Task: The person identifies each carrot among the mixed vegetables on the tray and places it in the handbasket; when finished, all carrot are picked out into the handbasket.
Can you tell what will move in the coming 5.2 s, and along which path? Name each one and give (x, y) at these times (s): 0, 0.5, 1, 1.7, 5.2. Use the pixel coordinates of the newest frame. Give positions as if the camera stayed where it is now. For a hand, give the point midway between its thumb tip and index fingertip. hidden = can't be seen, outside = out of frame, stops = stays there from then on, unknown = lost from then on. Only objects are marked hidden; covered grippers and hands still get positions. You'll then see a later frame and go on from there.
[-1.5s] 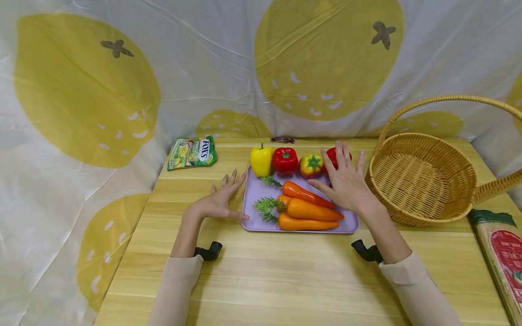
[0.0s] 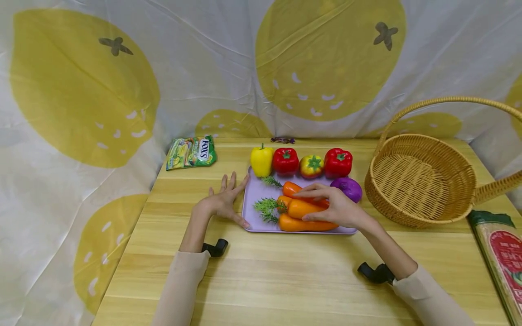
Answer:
orange carrot: (308, 209) (308, 209) (316, 204) (383, 163) (421, 167)
right hand: (293, 209) (293, 211) (302, 203) (369, 160) (402, 150)

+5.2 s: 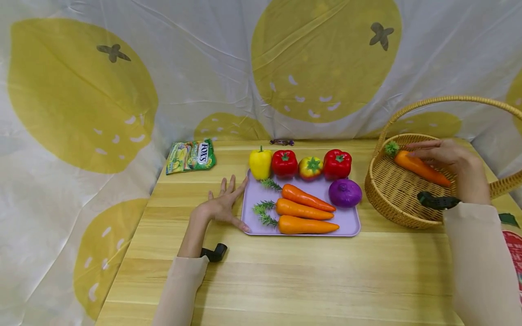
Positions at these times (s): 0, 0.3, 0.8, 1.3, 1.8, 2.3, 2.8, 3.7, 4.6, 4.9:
right hand: (402, 150) (406, 142) (395, 150) (332, 171) (293, 187) (285, 190) stops

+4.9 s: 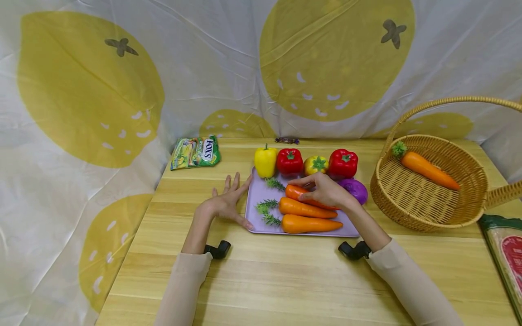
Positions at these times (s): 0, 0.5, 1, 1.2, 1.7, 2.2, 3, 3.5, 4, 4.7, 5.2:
reddish-orange carrot: (309, 198) (312, 194) (329, 185) (345, 178) (412, 153) (445, 159) (433, 173) (429, 177) (426, 181) stops
right hand: (289, 191) (291, 187) (306, 178) (324, 168) (394, 139) (424, 142) (412, 160) (406, 166) (404, 170) stops

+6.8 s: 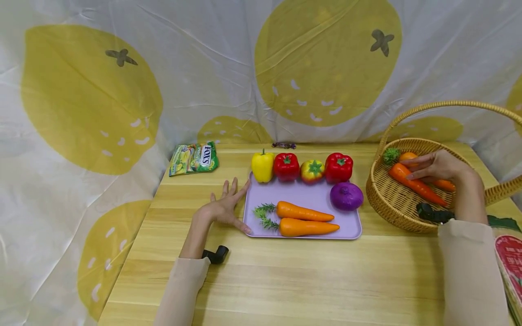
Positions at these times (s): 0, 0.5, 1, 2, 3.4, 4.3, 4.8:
orange carrot: (303, 213) (303, 213) (303, 213) (303, 213) (303, 213) (303, 212) (307, 202)
right hand: (398, 173) (404, 170) (410, 158) (308, 191) (279, 209) (279, 209) (284, 199)

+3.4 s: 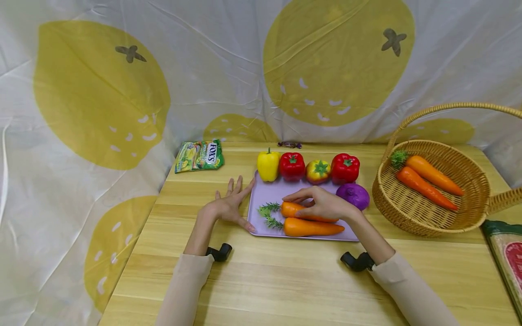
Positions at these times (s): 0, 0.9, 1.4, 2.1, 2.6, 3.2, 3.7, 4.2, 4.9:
orange carrot: (308, 213) (308, 213) (312, 202) (362, 181) (398, 183) (438, 180) (449, 176) (432, 177) (428, 188)
right hand: (284, 209) (284, 209) (290, 199) (340, 171) (374, 169) (416, 165) (427, 157) (411, 161) (404, 176)

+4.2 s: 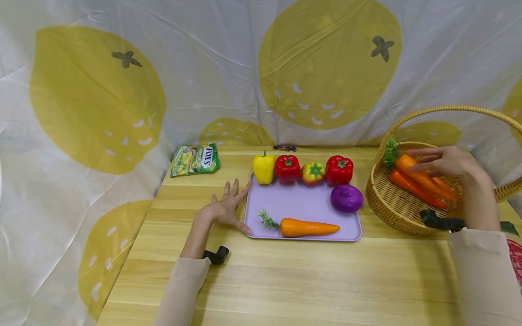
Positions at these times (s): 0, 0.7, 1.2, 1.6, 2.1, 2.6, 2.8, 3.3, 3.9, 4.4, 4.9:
orange carrot: (423, 177) (419, 188) (416, 192) (416, 196) (413, 195) (413, 195) (413, 195) (413, 194) (410, 199) stops
right hand: (402, 162) (396, 176) (392, 180) (391, 186) (390, 185) (393, 183) (393, 182) (393, 182) (395, 181) (393, 169) (359, 179)

